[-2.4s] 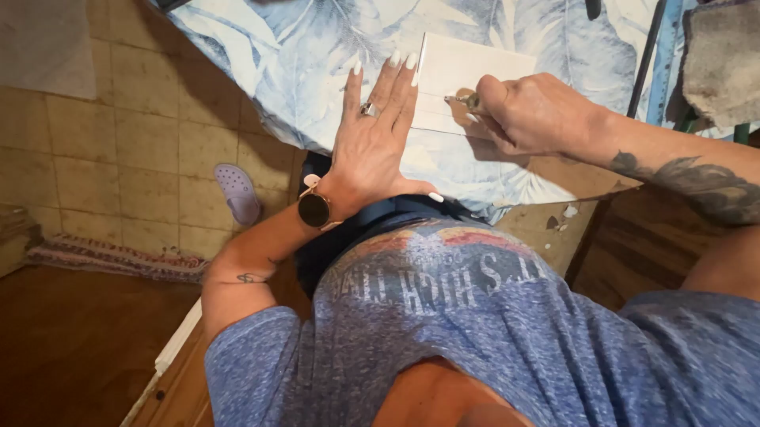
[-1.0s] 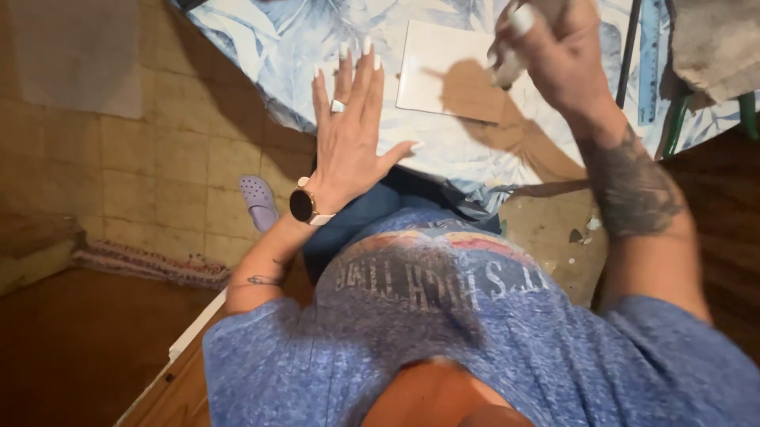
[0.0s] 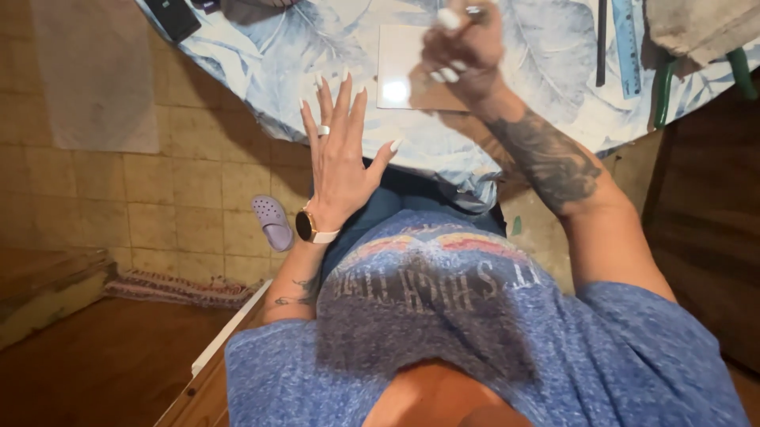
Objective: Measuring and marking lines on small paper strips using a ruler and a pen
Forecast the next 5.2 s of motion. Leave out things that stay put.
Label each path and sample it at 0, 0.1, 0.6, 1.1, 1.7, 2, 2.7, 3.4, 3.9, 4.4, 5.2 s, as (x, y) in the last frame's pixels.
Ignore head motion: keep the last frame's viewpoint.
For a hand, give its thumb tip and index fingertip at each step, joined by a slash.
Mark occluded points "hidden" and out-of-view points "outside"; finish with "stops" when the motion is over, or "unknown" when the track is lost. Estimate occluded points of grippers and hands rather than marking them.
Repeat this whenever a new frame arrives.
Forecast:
white glass tile: (410, 69) (410, 69) (410, 69) (434, 77) (412, 60) (386, 87) (379, 97) (355, 20) (350, 32) (377, 31) (382, 33)
pistol-grip glass cutter: (461, 50) (420, 50) (527, 42) (549, 38) (575, 33) stops
black-handled pliers: hidden hidden hidden outside outside outside outside (491, 113) (475, 108) (468, 108) (463, 108)
left hand: (395, 137)/(364, 90) (394, 136)/(361, 86) (401, 118)/(382, 25) (406, 127)/(402, 6) (406, 79)/(412, 43) (344, 65)/(380, 12) (294, 71)/(362, 16) (255, 32)/outside (250, 32)/outside (278, 39)/outside (288, 41)/outside
right hand: (455, 27)/(446, 39) (400, 50)/(412, 54) (517, 15)/(523, 15) (463, 122)/(491, 4) (418, 125)/outside outside outside (522, 128)/(518, 143) (514, 126)/(483, 122) (504, 128)/(497, 138) (503, 128)/(477, 127)

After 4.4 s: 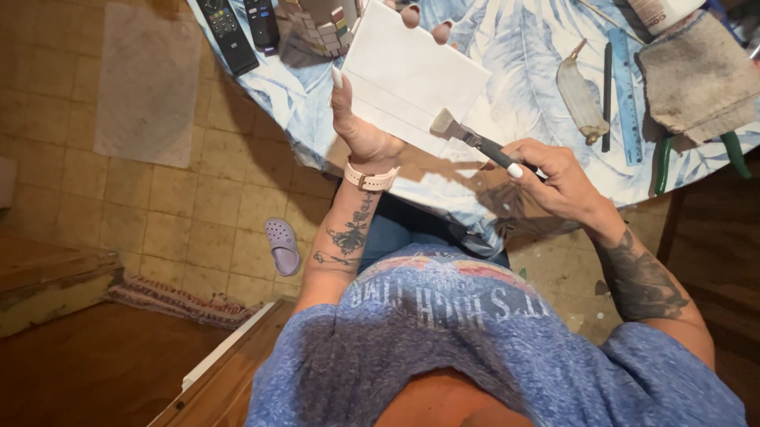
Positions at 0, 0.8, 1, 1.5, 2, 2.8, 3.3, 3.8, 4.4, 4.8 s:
white glass tile: (416, 76) (418, 79) (418, 79) (416, 78) (411, 74) (431, 73) (429, 73) (432, 76) (473, 35) (491, 2)
black-handled pliers: (483, 145) (480, 144) (479, 144) (477, 145) (477, 146) (488, 148) (486, 148) (487, 151) (528, 121) (548, 69)
left hand: (333, 75)/(382, 17) (339, 78)/(372, 34) (340, 78)/(371, 37) (342, 74)/(384, 26) (365, 68)/(366, 22) (357, 66)/(368, 25) (345, 67)/(399, 19) (349, 71)/(384, 31) (408, 27)/(447, 4) outside
right hand: (513, 169)/(507, 178) (513, 169)/(489, 167) (511, 170)/(489, 168) (509, 169)/(506, 169) (489, 170)/(506, 131) (506, 177)/(498, 161) (502, 170)/(499, 174) (503, 174)/(498, 175) (527, 150)/(542, 144) (553, 97)/(549, 112)

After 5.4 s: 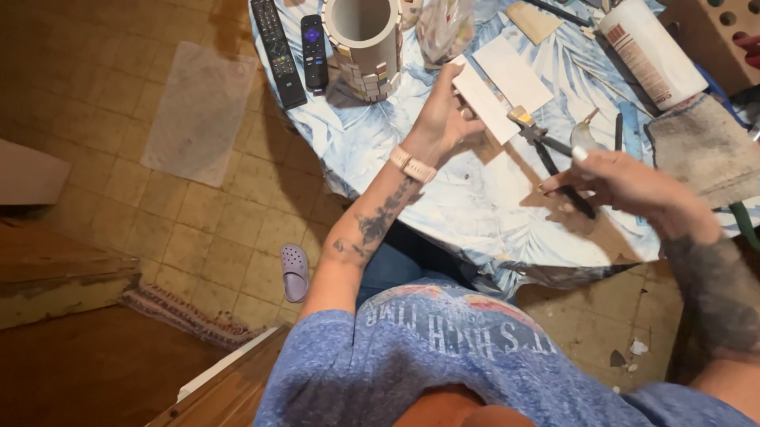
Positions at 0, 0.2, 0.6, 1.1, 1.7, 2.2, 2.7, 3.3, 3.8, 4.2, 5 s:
black-handled pliers: (551, 151) (541, 154) (528, 157) (508, 163) (507, 167) (505, 168) (506, 171) (496, 181) (494, 180) (496, 182) (500, 183)
white glass strip: (484, 101) (474, 101) (443, 98) (442, 100) (439, 104) (438, 107) (439, 107) (420, 129) (420, 131) (422, 131) (431, 126)
left hand: (463, 65)/(476, 72) (445, 75)/(463, 58) (408, 89)/(443, 68) (400, 105)/(429, 66) (400, 108)/(426, 68) (403, 112)/(423, 72) (396, 110)/(432, 76) (360, 88)/(414, 108) (360, 87)/(413, 107) (365, 86)/(416, 109) (375, 83)/(425, 101)
right hand: (571, 152)/(561, 187) (552, 183)/(536, 193) (540, 188)/(522, 180) (524, 193)/(514, 193) (522, 193)/(509, 196) (522, 195)/(509, 198) (521, 196)/(521, 203) (509, 206)/(510, 177) (511, 201)/(503, 202) (517, 207)/(507, 205) (503, 207)/(515, 178)

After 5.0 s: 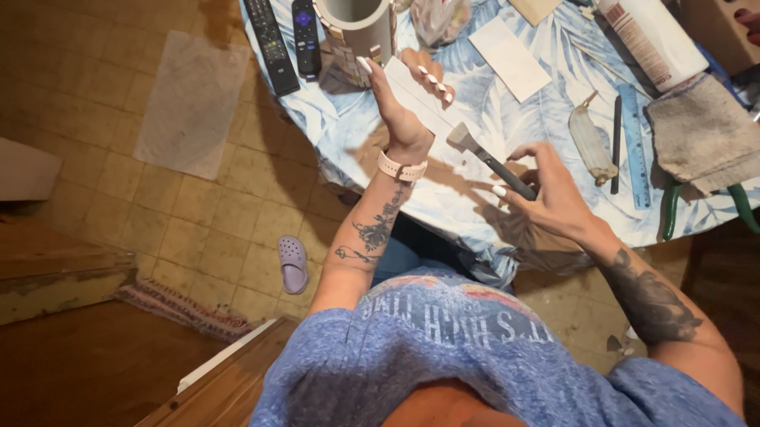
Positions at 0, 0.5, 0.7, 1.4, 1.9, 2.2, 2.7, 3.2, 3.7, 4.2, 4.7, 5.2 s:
black-handled pliers: (496, 166) (534, 193) (570, 146) (539, 95) (560, 103) (551, 109) (542, 138) (537, 136) (522, 139) stops
white glass strip: (425, 107) (446, 116) (455, 139) (489, 137) (505, 110) (479, 113) (450, 103) (455, 99) (464, 104) (461, 103) stops
left hand: (367, 63)/(419, 81) (423, 57)/(457, 89) (478, 85)/(488, 75) (511, 126)/(487, 143) (439, 80)/(493, 61) (419, 83)/(468, 65) (370, 75)/(432, 57) (367, 62)/(441, 43) (389, 75)/(458, 54) (386, 75)/(454, 55) (391, 75)/(456, 56) (394, 79)/(444, 57)
right hand: (500, 190)/(511, 161) (551, 221)/(533, 220) (560, 175)/(553, 169) (509, 138)/(540, 134) (516, 129)/(537, 142) (529, 144)/(527, 145) (555, 171)/(540, 161) (560, 164)/(536, 155) (540, 168)/(525, 166) (537, 165)/(524, 160) (536, 164)/(525, 163) (534, 164)/(543, 126)

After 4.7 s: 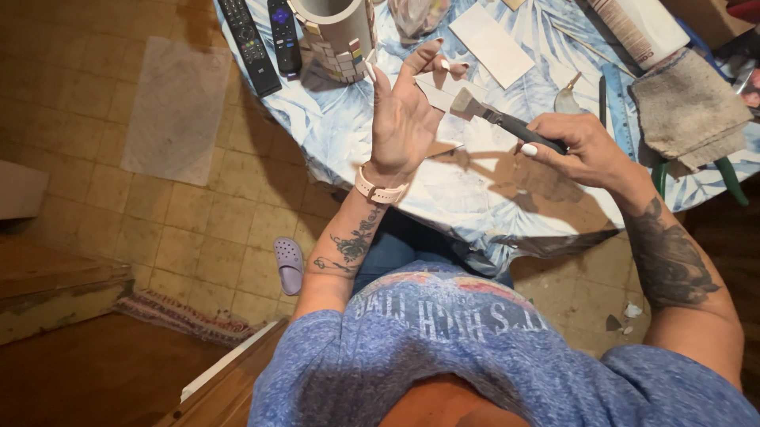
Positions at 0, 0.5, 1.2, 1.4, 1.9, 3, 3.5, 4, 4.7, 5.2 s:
white glass tile: (492, 45) (492, 45) (492, 45) (492, 45) (492, 45) (492, 45) (517, 46) (493, 21) stops
black-handled pliers: (507, 122) (508, 123) (502, 129) (502, 131) (504, 137) (583, 106) (580, 53) outside (518, 6) (518, 6)
white glass strip: (444, 93) (439, 93) (441, 102) (441, 103) (443, 97) (476, 117) stops
left hand: (373, 70)/(438, 46) (377, 73)/(426, 48) (379, 83)/(409, 42) (373, 83)/(408, 38) (377, 83)/(420, 41) (459, 99)/(474, 82) (480, 73)/(507, 25) (476, 113)/(470, 66) (354, 120)/(422, 73) (434, 187)/(453, 145)
right hand: (525, 151)/(515, 151) (523, 151)/(530, 112) (523, 153)/(516, 149) (517, 152)/(513, 151) (512, 164)/(525, 147) (588, 140)/(570, 140) (581, 87)/(594, 118) (522, 21)/(534, 14) (462, 136)/(484, 72) (616, 112)/(611, 113)

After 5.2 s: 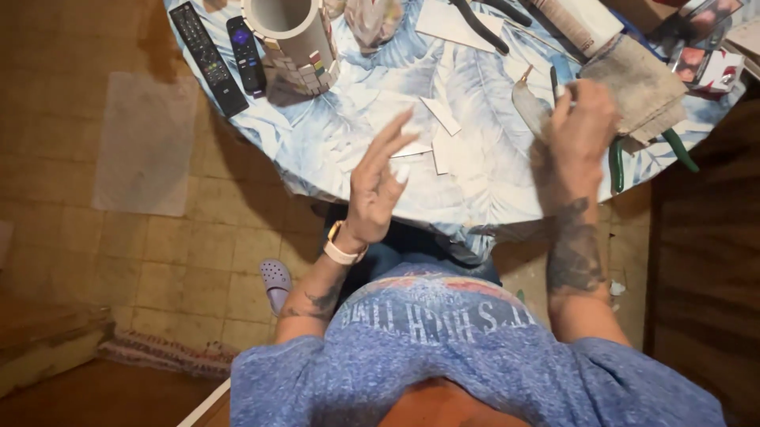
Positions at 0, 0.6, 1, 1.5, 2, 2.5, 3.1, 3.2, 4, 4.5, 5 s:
blue ruler: (562, 69) (561, 74) (561, 75) (520, 110) (472, 152) (438, 160) stops
black pen: (553, 85) (547, 61) (561, 79) (522, 103) (452, 145) (456, 145) (394, 179) (399, 186) (469, 199) (464, 196) (534, 163)
left hand: (403, 175)/(417, 134) (374, 180)/(385, 159) (398, 175)/(413, 159) (404, 169)/(419, 154) (425, 184)/(420, 147) (433, 181)/(434, 173) (421, 182)/(433, 172) (422, 187)/(433, 175) (425, 199)/(436, 187) (436, 200)/(437, 185) (427, 199)/(418, 158)
right hand: (567, 92)/(564, 94) (566, 78)/(574, 64) (575, 102)/(588, 98) (545, 104)/(554, 100) (474, 159)/(460, 147) (484, 145)/(488, 137) (466, 173)/(449, 169) (462, 173)/(440, 173) (476, 195)/(458, 189) (471, 195)/(456, 187) (522, 144)/(507, 136)

